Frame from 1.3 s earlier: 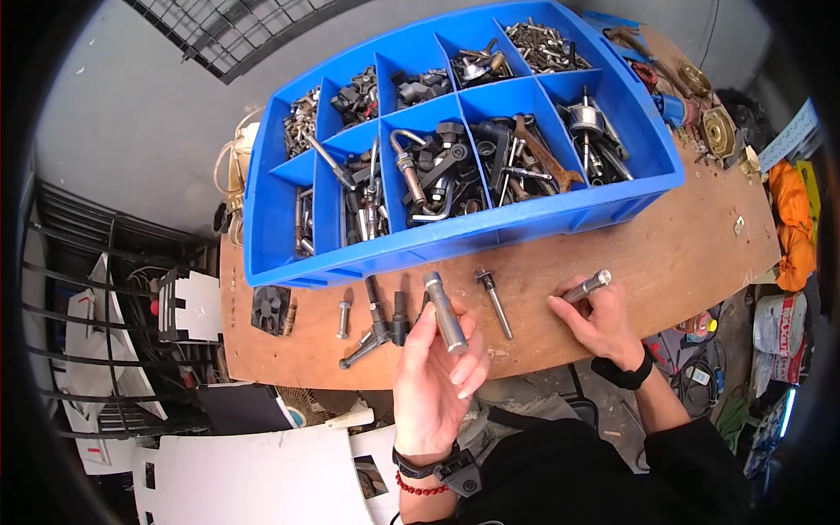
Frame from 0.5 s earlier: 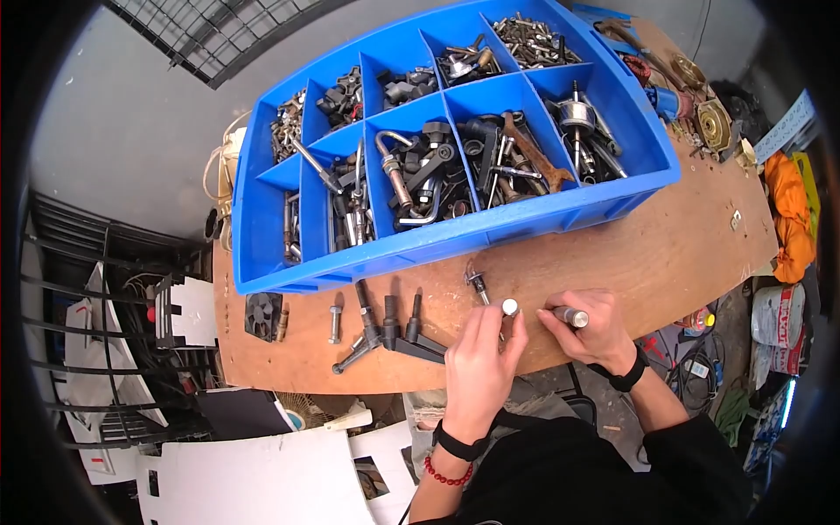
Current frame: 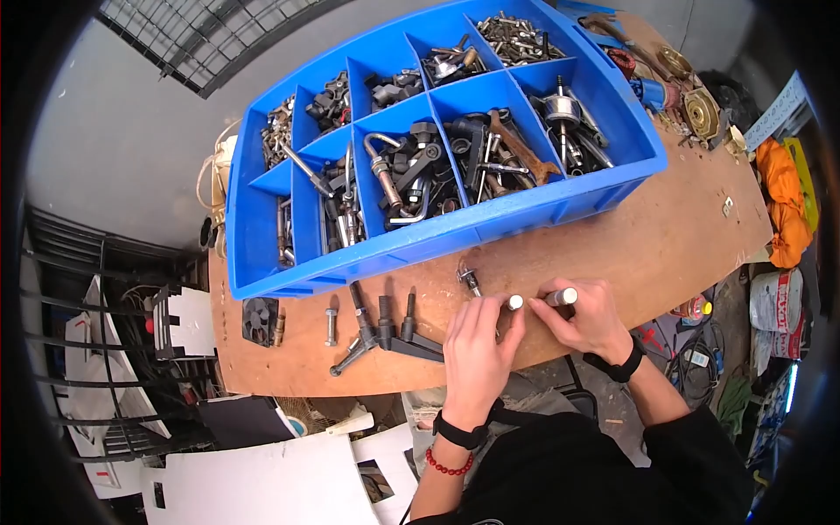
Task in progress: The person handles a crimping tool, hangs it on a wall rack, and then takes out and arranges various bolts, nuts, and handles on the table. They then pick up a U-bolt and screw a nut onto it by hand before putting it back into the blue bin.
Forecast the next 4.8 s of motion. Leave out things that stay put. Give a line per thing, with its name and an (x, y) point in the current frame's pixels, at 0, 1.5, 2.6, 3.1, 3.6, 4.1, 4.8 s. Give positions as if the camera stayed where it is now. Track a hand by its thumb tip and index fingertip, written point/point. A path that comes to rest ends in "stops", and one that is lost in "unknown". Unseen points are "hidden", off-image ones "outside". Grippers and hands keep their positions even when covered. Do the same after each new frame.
short steel pin: (512, 310) (515, 305) (513, 306) (503, 297) (639, 263) (632, 255) (633, 259)
long dark steel pin: (559, 298) (602, 285) (651, 263) (652, 226) (661, 238) (659, 234) (660, 231)
left hand: (519, 312)/(506, 301) (423, 448)/(411, 433) (534, 324)/(519, 290) (512, 310)/(508, 305) (644, 269)/(643, 261) (639, 265)/(629, 256) (636, 273)/(627, 255)
right hand: (536, 305)/(548, 300) (583, 294)/(589, 289) (639, 264)/(646, 258) (636, 248)/(646, 248) (642, 255)/(651, 253) (645, 247)/(652, 245) (642, 250)/(648, 247)

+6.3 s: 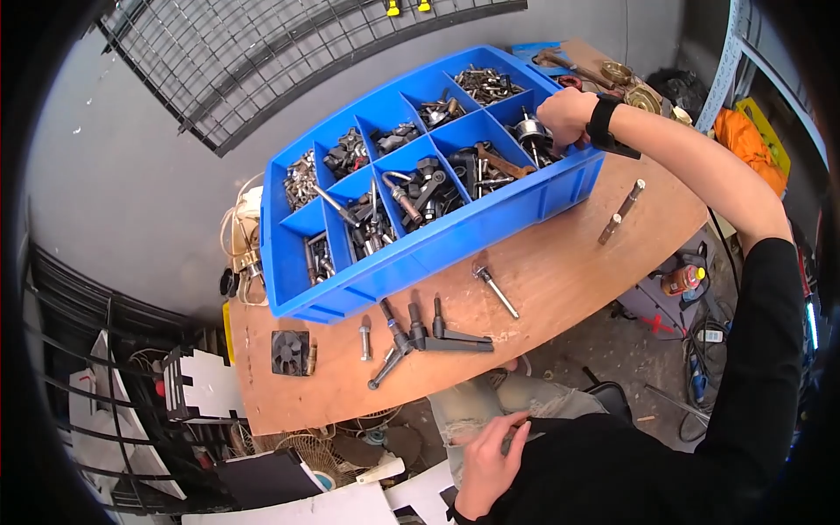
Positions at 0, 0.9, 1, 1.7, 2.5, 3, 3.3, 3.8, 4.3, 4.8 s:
worn black clamp handle: hidden (557, 73) (572, 67) (509, 397) (620, 274) (684, 182) (670, 182) (668, 189) (663, 172) (636, 89)
left hand: (527, 426)/(523, 418) (528, 430)/(523, 421) (530, 426)/(526, 418) (441, 394)/(466, 369) (487, 386)/(498, 366) (497, 413)/(504, 404) (503, 410)/(508, 403) (512, 411)/(513, 404) stops
right hand: (566, 155)/(573, 142) (563, 39)/(591, 58) (587, 34)/(616, 58) (560, 352)/(568, 368) (662, 277)/(666, 294) (710, 182)/(703, 209) (690, 181)/(686, 206) (685, 175)/(688, 192) (679, 158)/(681, 179) (668, 77)/(650, 86)

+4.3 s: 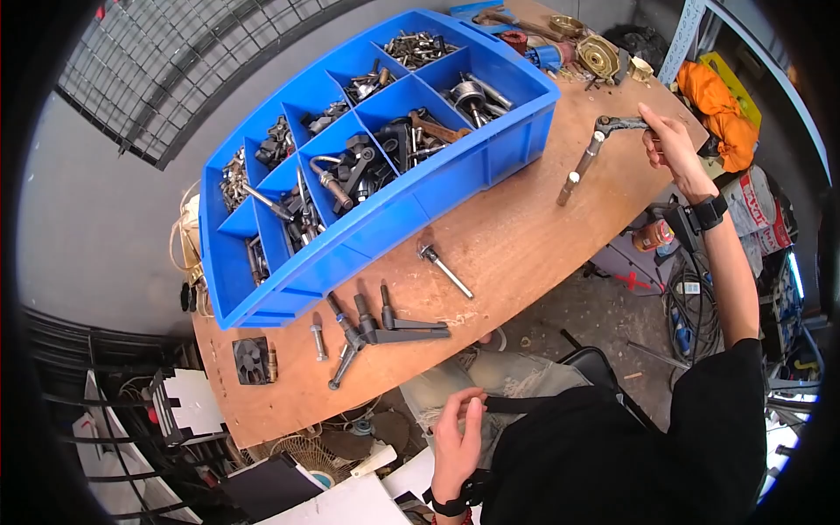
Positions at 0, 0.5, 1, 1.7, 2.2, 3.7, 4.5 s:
worn black clamp handle: (625, 123) (585, 32) (454, 82) stops
shiny silver stepped pin: hidden hidden hidden hidden hidden (543, 189) (563, 225)
left hand: (477, 402)/(479, 393) (482, 398)/(483, 390) (476, 404)/(473, 394) (468, 399)/(465, 391) (456, 400)/(454, 392) (482, 417)/(476, 407) (542, 377)/(537, 366)
right hand: (642, 107)/(646, 129) (621, 12)/(601, 25) (437, 16)/(442, 25) (492, 90)/(487, 83) (485, 67)/(480, 63) (535, 217)/(531, 210) (553, 239)/(558, 227)

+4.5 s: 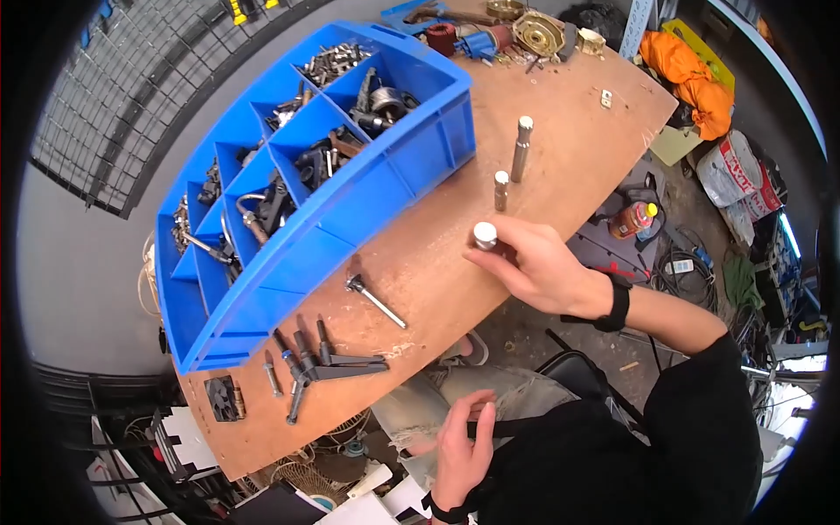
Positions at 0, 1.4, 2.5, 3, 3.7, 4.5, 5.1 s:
long dark steel pin: (521, 150) (521, 150) (494, 276) (438, 381) (420, 416) (393, 420) (391, 433)
shiny silver stepped pin: (487, 240) (479, 235) (398, 348) (368, 429) outside (307, 469) (337, 445)
left hand: (491, 408)/(487, 395) (494, 329)/(461, 302) (369, 347)/(419, 326) (349, 430)/(390, 403) outside (302, 478)/(323, 436) (339, 453)/(345, 417)
right hand: (475, 259)/(483, 242) (535, 183)/(542, 140) (487, 229)/(470, 283) (433, 351)/(420, 384) (412, 407)/(419, 409) (387, 413)/(394, 413) (403, 443)/(393, 423)

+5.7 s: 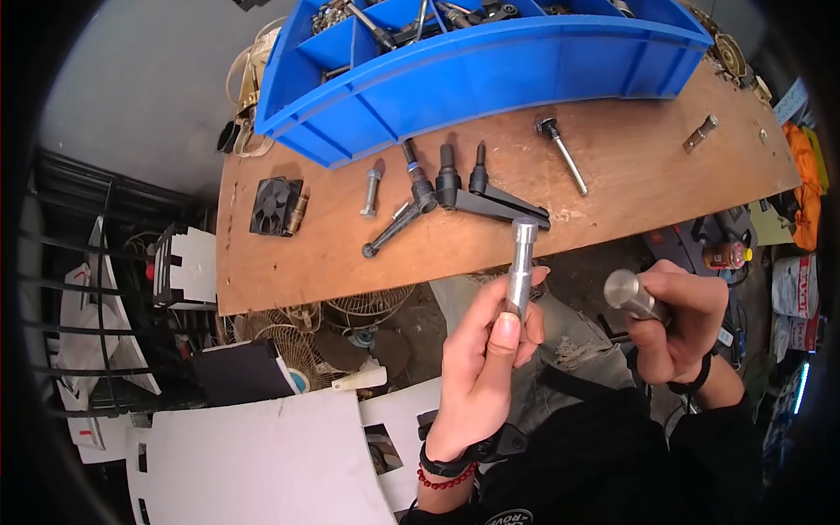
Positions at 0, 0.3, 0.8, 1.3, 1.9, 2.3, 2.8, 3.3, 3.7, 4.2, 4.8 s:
long dark steel pin: (639, 299) (604, 284) (589, 278) (593, 275) (590, 279) (591, 281) (604, 254) (579, 291) (563, 304) (572, 302) (654, 146)
shiny silver stepped pin: (518, 285) (518, 284) (552, 305) (533, 306) (532, 293) (509, 302) (502, 305) (532, 300) (543, 308) (547, 307) (556, 314)
left hand: (519, 312)/(536, 271) (519, 316)/(532, 272) (542, 340)/(533, 301) (524, 332)/(520, 299) (506, 319)/(514, 284) (491, 322)/(495, 288) (510, 315)/(519, 281) (543, 313)/(543, 287) (552, 323)/(547, 290) (553, 321)/(552, 291) (561, 323)/(558, 296)
right hand: (614, 327)/(629, 280) (589, 306)/(604, 265) (584, 290)/(596, 237) (588, 289)/(602, 233) (584, 290)/(598, 237) (585, 294)/(599, 241) (617, 243)/(575, 244) (579, 283)/(574, 280) (564, 296)/(561, 296) (571, 290)/(561, 294) (645, 134)/(661, 141)

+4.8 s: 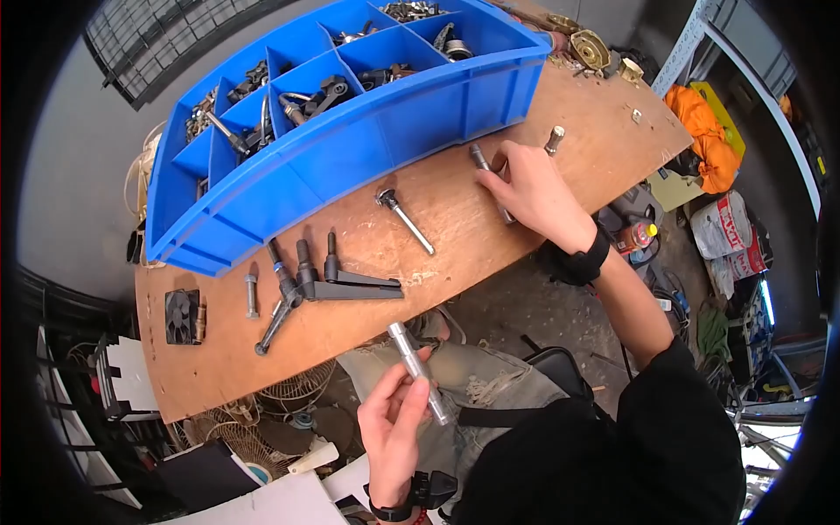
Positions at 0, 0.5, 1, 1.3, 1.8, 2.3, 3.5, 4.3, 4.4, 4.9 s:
short steel pin: (553, 143) (551, 146) (476, 321) (446, 356) (447, 358) (450, 360) (444, 345) stops
shiny silver stepped pin: (420, 373) (420, 374) (428, 366) (424, 364) (416, 369) (416, 370) (371, 398) (359, 392) stops
left hand: (423, 381)/(422, 356) (426, 383)/(426, 357) (437, 378)/(429, 347) (430, 374)/(427, 346) (422, 381)/(420, 350) (422, 385)/(422, 353) (335, 405)/(374, 360) (343, 405)/(351, 352) (346, 405)/(349, 352) (362, 402)/(360, 352)
right hand: (484, 174)/(504, 173) (540, 142)/(547, 144) (462, 307)/(471, 334) (437, 353)/(451, 362) (442, 348)/(431, 366) (448, 356)/(423, 365) (442, 372)/(437, 357) (438, 376)/(431, 357) stops

